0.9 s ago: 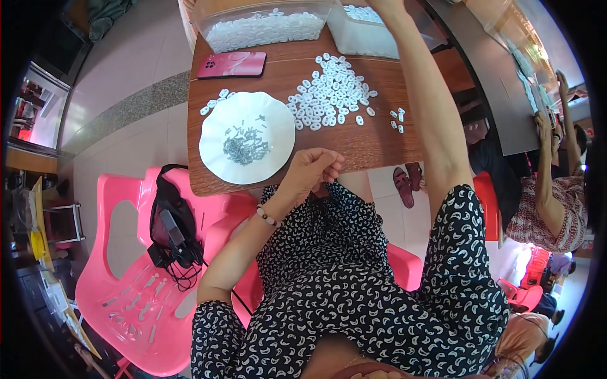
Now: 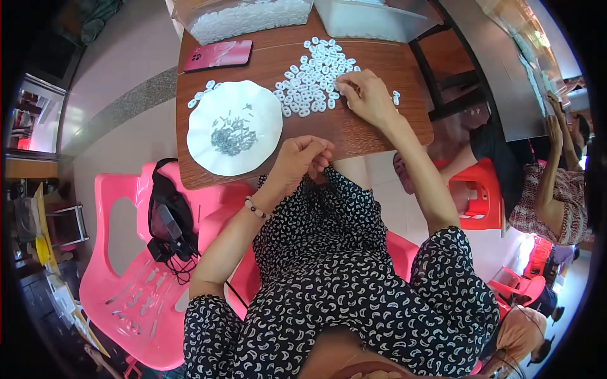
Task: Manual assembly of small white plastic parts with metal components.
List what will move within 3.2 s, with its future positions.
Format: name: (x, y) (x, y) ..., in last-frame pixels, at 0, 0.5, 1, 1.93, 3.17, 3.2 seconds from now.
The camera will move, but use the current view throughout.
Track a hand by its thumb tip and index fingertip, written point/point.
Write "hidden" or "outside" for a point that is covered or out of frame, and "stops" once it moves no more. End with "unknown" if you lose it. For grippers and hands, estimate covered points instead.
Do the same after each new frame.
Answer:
large clear plastic bin of white parts: (247, 13) (247, 13) (256, 2) (246, 2) (249, 7) (250, 7)
left hand: (323, 141)/(331, 149) (228, 29)/(253, 44) outside/(234, 10) (234, 36)/(247, 34) (240, 45)/(247, 43) (239, 45)/(247, 43)
right hand: (343, 86)/(343, 81) (360, 88)/(359, 84) (369, 86)/(368, 80) (339, 16)/(338, 18) (270, 8)/(268, 6) (274, 8)/(272, 6)

